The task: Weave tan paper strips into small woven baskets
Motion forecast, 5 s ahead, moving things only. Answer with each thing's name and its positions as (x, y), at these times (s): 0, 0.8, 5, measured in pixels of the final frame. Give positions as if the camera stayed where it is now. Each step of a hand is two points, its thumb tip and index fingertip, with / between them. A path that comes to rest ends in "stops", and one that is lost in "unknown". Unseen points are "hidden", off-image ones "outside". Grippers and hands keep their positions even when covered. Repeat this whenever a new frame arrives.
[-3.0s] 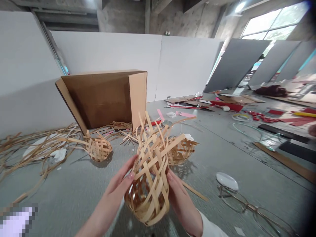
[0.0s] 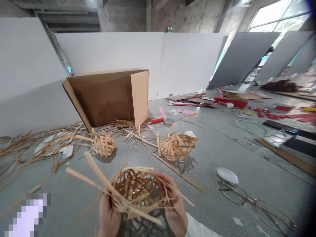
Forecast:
large woven paper basket: (137, 190) (130, 180) (172, 186)
left hand: (122, 189)/(120, 177) (111, 187)/(112, 160) (154, 197)/(159, 206)
right hand: (162, 190)/(153, 175) (142, 164)/(139, 160) unknown

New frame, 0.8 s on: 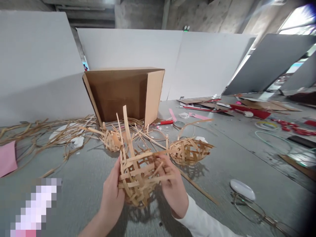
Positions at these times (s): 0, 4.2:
large woven paper basket: (140, 178) (185, 190)
left hand: (120, 182)/(122, 156) (165, 198)/(170, 208)

